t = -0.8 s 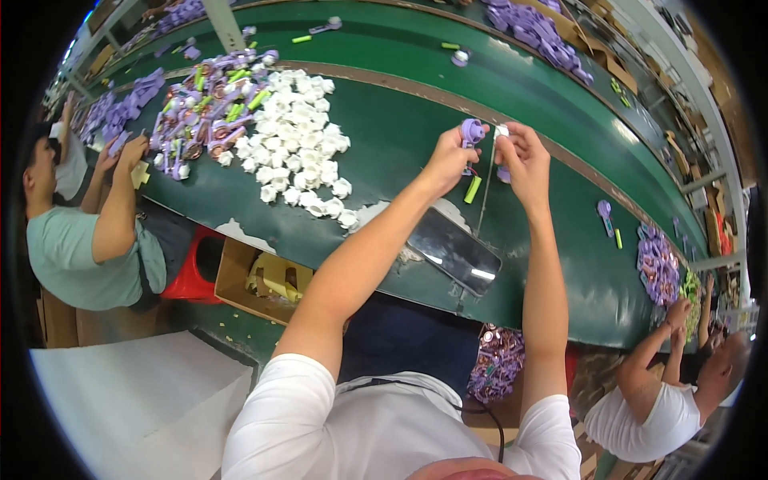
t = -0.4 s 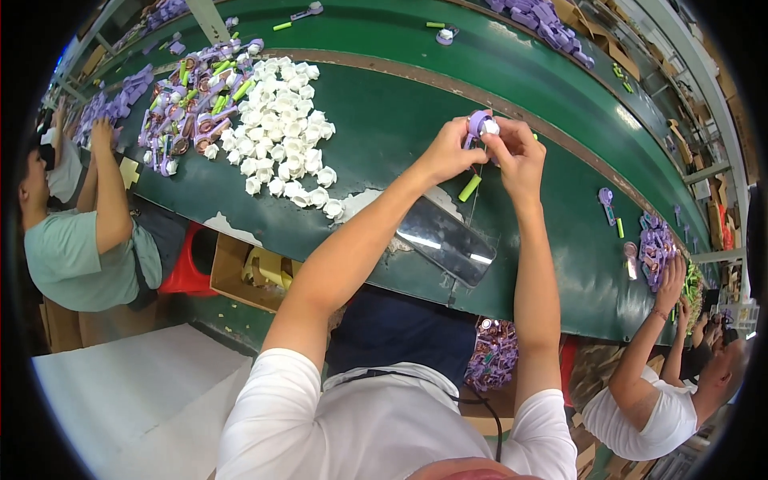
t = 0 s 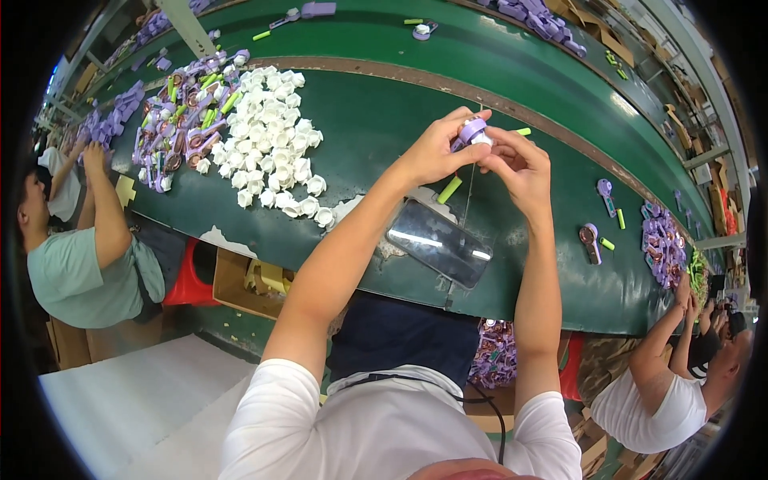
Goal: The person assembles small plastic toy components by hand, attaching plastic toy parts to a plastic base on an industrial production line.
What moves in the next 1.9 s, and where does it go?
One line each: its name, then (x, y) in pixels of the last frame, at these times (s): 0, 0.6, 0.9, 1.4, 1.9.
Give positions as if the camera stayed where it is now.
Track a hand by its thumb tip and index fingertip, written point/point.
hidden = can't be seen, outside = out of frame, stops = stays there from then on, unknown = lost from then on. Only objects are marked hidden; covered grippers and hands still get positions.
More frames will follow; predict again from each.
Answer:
purple plastic toy base with wired green battery: (470, 132) (473, 125) (349, 21) stops
small white plastic part: (481, 140) (486, 134) (439, 28) stops
left hand: (489, 151)/(491, 140) (490, 154)/(490, 112) (475, 126)/(446, 93) (488, 139)/(478, 124) (485, 126)/(480, 105)
right hand: (485, 152)/(487, 128) (490, 143)/(500, 122) (507, 89)/(534, 84) (490, 139)/(495, 132) (454, 100)/(472, 73)

